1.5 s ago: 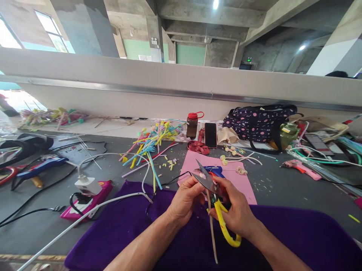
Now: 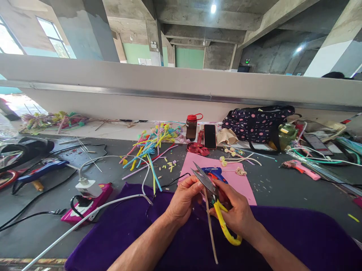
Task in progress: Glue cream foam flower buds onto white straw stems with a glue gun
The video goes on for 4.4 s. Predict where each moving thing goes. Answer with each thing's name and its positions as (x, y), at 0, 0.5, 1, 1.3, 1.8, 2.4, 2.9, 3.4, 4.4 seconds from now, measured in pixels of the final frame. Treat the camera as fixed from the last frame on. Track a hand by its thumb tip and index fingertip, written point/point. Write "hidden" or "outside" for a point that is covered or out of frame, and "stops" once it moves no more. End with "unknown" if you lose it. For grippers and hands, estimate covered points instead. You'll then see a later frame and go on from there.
scissors with red and yellow handles: (218, 201) (219, 200) (223, 198) (227, 194) (226, 196) (219, 201) (217, 201) (220, 199) (216, 199)
white stem with cream flower bud: (210, 221) (206, 220) (196, 218) (195, 217) (195, 219) (195, 219) (205, 218) (205, 217) (216, 221)
left hand: (204, 183)/(205, 186) (202, 181)/(199, 186) (199, 178)/(199, 182) (199, 179)/(200, 186) (198, 178)/(201, 186) (199, 180)/(200, 190) (202, 182)/(205, 185) (201, 179)/(204, 183) (204, 179)/(207, 184)
right hand: (213, 209)/(214, 182) (213, 208)/(214, 180) (216, 204)/(215, 179) (219, 199)/(218, 178) (219, 203)/(217, 179) (215, 210)/(216, 181) (213, 211)/(214, 182) (214, 207)/(217, 180) (215, 202)/(216, 179)

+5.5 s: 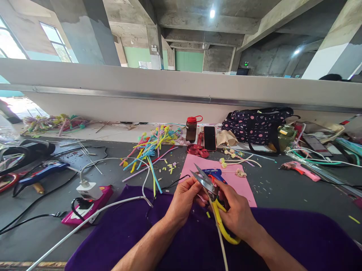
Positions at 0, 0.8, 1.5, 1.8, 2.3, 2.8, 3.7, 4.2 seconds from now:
scissors with red and yellow handles: (217, 200) (218, 201) (222, 201) (223, 201) (221, 204) (221, 206) (221, 207) (222, 209)
white stem with cream flower bud: (217, 224) (218, 224) (206, 218) (197, 221) stops
left hand: (205, 183)/(206, 186) (204, 182)/(206, 187) (200, 179)/(201, 186) (200, 181)/(201, 188) (201, 184)/(200, 192) stops
right hand: (216, 205)/(215, 181) (216, 205)/(215, 182) (217, 208)/(215, 182) (218, 208)/(216, 182) (216, 212)/(215, 184) (216, 214)/(214, 184) (217, 217)/(213, 187) (215, 218)/(213, 189)

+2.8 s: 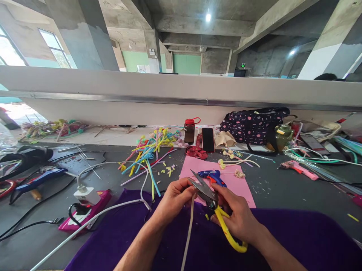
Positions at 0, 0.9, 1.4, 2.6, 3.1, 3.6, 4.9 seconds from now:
scissors with red and yellow handles: (218, 208) (218, 209) (219, 211) (223, 203) (250, 205) (280, 219) (278, 218)
white stem with cream flower bud: (191, 226) (191, 225) (192, 224) (194, 223) (194, 225) (195, 231) (198, 228)
right hand: (215, 216)/(212, 186) (216, 220)/(211, 189) (213, 220)/(211, 191) (217, 210)/(214, 185) (249, 213)/(248, 191) (286, 220)/(277, 204) (208, 185)/(208, 190)

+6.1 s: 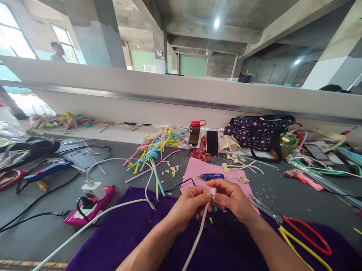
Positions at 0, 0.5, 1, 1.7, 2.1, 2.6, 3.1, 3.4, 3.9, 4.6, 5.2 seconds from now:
white stem with cream flower bud: (201, 228) (199, 230) (200, 232) (199, 236) (199, 235) (198, 236) (199, 234) (198, 232) stops
left hand: (213, 192)/(213, 204) (213, 195)/(213, 205) (215, 199)/(212, 205) (215, 202)/(213, 207) (215, 201)/(213, 206) (214, 201)/(212, 206) (214, 201)/(212, 206) (212, 198)/(210, 203) (211, 190)/(207, 198) (211, 189)/(207, 197) (212, 193)/(210, 200)
right hand: (213, 197)/(207, 186) (212, 198)/(207, 195) (213, 196)/(211, 196) (214, 198)/(211, 195) (216, 195)/(212, 186) (220, 187)/(222, 195) (219, 189)/(225, 204) (218, 190)/(218, 185) (223, 180)/(222, 172) (223, 181)/(222, 171) (217, 186)/(212, 181)

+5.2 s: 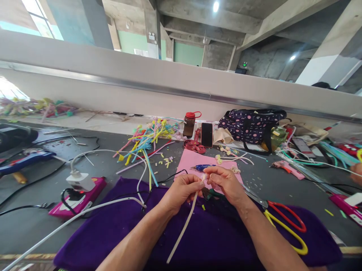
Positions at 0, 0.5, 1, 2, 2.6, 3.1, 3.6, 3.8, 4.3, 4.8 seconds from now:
left hand: (205, 183)/(203, 189) (206, 187)/(204, 193) (207, 189)/(204, 195) (203, 186)/(200, 191) (202, 189)/(200, 194) (201, 191)/(200, 195) (201, 190)/(199, 195) (199, 188)/(198, 192) (195, 175)/(194, 181) (204, 179)/(201, 185)
right hand: (209, 176)/(205, 172) (206, 188)/(202, 182) (206, 188)/(203, 184) (197, 167)/(195, 168) (168, 163)/(166, 165) (169, 163)/(167, 164) (165, 159)/(165, 161) (165, 159)/(166, 160) (198, 168)/(199, 169) (207, 184)/(208, 186)

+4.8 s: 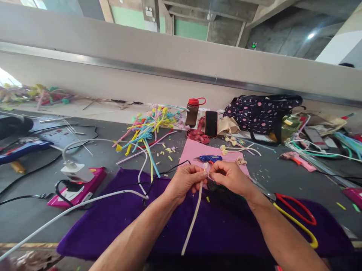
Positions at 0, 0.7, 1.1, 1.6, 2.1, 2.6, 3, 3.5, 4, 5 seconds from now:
white stem with cream flower bud: (196, 209) (198, 211) (197, 213) (197, 212) (197, 212) (197, 210) (197, 209) (198, 210) (196, 205) (192, 197)
left hand: (209, 172)/(205, 178) (208, 172)/(203, 178) (210, 175)/(205, 181) (208, 174)/(204, 178) (209, 175)/(205, 180) (207, 173)/(204, 177) (208, 172)/(203, 177) (208, 172)/(203, 177) (203, 169)/(199, 174) (197, 163)/(192, 167)
right hand: (212, 177)/(212, 179) (209, 174)/(209, 175) (210, 177)/(210, 178) (209, 174)/(210, 176) (210, 175)/(210, 178) (210, 169)/(207, 174) (208, 171)/(209, 175) (208, 171)/(208, 177) (221, 161)/(225, 165) (224, 174)/(224, 168)

